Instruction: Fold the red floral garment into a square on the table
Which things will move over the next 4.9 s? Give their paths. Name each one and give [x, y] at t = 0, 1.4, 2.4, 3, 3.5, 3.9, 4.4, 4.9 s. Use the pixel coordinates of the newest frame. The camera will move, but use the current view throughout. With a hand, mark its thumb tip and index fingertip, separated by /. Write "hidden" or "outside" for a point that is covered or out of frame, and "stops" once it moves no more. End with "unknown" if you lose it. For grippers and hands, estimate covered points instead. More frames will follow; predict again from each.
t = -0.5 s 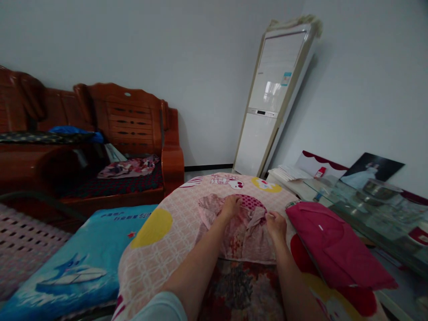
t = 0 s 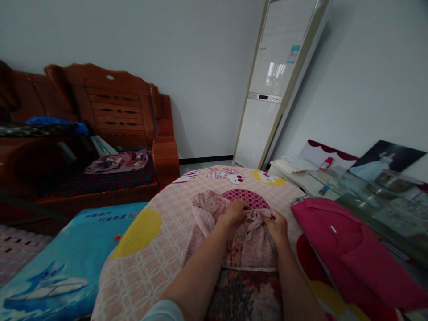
red and pink floral garment: [243, 263] [235, 262] [235, 264] [226, 258] [223, 261] [221, 263] stops
left hand: [246, 212]/[250, 212] [213, 189]/[216, 187] [212, 194]/[217, 189] [195, 189]/[198, 184] [205, 218]/[211, 217] [214, 213]/[222, 215] [210, 201]/[218, 200] [215, 218]/[223, 220]
right hand: [264, 215]/[263, 214] [265, 209]/[260, 205] [249, 201]/[245, 197] [229, 224]/[222, 225] [227, 228]/[221, 227] [222, 229]/[221, 215] [215, 239]/[205, 232] [214, 239]/[205, 238]

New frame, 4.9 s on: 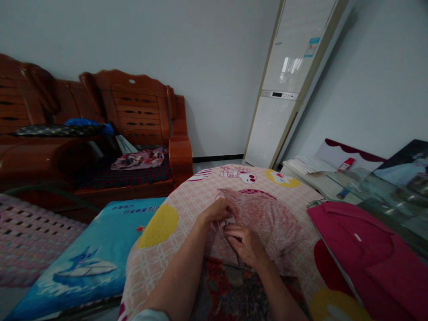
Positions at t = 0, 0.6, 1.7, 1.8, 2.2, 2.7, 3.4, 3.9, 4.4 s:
left hand: [228, 216]/[236, 218] [235, 202]/[235, 201] [217, 191]/[221, 188] [215, 191]/[219, 186] [215, 190]/[220, 187] [217, 192]/[221, 192] [217, 189]/[221, 185] [215, 194]/[222, 191] [217, 192]/[220, 188]
right hand: [229, 236]/[220, 235] [237, 225]/[233, 219] [248, 218]/[248, 207] [250, 215]/[251, 204] [247, 207]/[244, 204] [247, 207]/[244, 209] [250, 206]/[251, 206] [250, 206]/[247, 204] [249, 207]/[247, 202]

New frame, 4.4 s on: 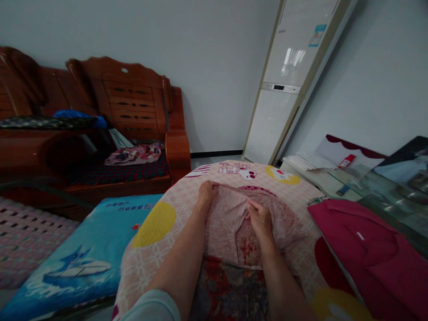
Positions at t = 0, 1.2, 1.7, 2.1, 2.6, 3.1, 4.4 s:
red and pink floral garment: [241, 258] [240, 260] [244, 260] [250, 258] [253, 257] [237, 248] [252, 259]
left hand: [215, 189]/[219, 185] [230, 192]/[235, 189] [239, 200]/[241, 191] [242, 201]/[243, 194] [283, 225]/[290, 223] [296, 239]/[300, 221] [269, 196]/[269, 192]
right hand: [249, 205]/[246, 199] [240, 214]/[241, 203] [251, 204]/[250, 193] [303, 223]/[298, 217] [305, 229]/[300, 229] [302, 217]/[301, 219] [288, 220]/[284, 220]

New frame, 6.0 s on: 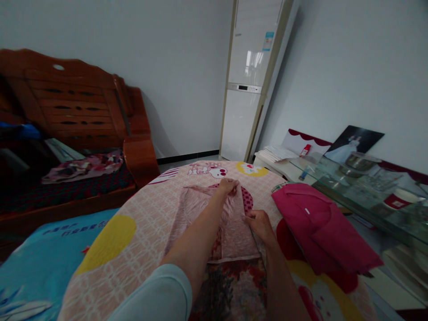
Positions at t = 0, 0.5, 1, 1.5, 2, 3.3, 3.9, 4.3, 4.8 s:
red and pink floral garment: [224, 254] [223, 255] [219, 256] [221, 254] [216, 257] [216, 270] [215, 263] [218, 239] [215, 231]
left hand: [237, 182]/[237, 188] [240, 194]/[246, 187] [216, 209]/[220, 200] [217, 210]/[220, 199] [211, 208]/[216, 199] [190, 278]/[192, 272] [191, 242]/[198, 239] [193, 199]/[200, 197] [196, 191]/[199, 189]
right hand: [244, 218]/[247, 224] [248, 215]/[249, 219] [240, 217]/[237, 213] [233, 224]/[227, 222] [234, 238]/[228, 230] [249, 268]/[246, 264] [247, 245]/[240, 245] [241, 202]/[234, 201] [233, 192]/[229, 190]

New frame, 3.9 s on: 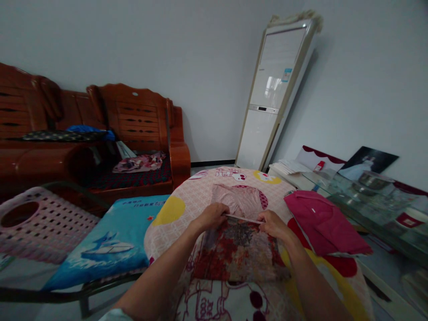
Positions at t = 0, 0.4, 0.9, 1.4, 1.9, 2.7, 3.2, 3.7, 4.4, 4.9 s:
red and pink floral garment: [239, 236] [240, 223] [236, 220] [236, 220] [233, 221] [236, 221] [235, 221] [235, 223] [238, 217] [239, 222]
left hand: [224, 219]/[228, 219] [224, 191]/[228, 191] [224, 187]/[225, 186] [231, 203]/[233, 196] [222, 199]/[225, 194] [223, 200]/[225, 193] [218, 194]/[221, 189] [216, 189]/[213, 184] [219, 185]/[217, 185] [208, 210]/[213, 210]
right hand: [263, 228]/[258, 228] [259, 198]/[253, 198] [252, 192]/[248, 190] [245, 204]/[245, 198] [248, 202]/[251, 196] [262, 206]/[261, 210] [254, 202]/[252, 199] [255, 194]/[258, 195] [257, 189]/[260, 190] [270, 214]/[267, 216]

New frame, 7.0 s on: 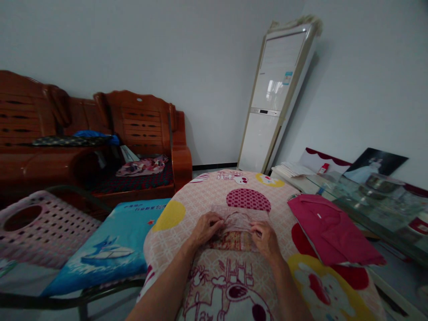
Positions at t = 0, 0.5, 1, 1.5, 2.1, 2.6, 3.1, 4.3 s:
left hand: [224, 222]/[224, 230] [219, 223]/[228, 221] [211, 220]/[220, 216] [215, 219]/[219, 217] [218, 225]/[221, 213] [207, 214]/[207, 214] [212, 216]/[210, 220] [213, 216]/[214, 217]
right hand: [256, 234]/[250, 233] [260, 232]/[256, 235] [262, 226]/[257, 225] [269, 232]/[263, 229] [262, 231]/[258, 220] [270, 227]/[268, 222] unknown

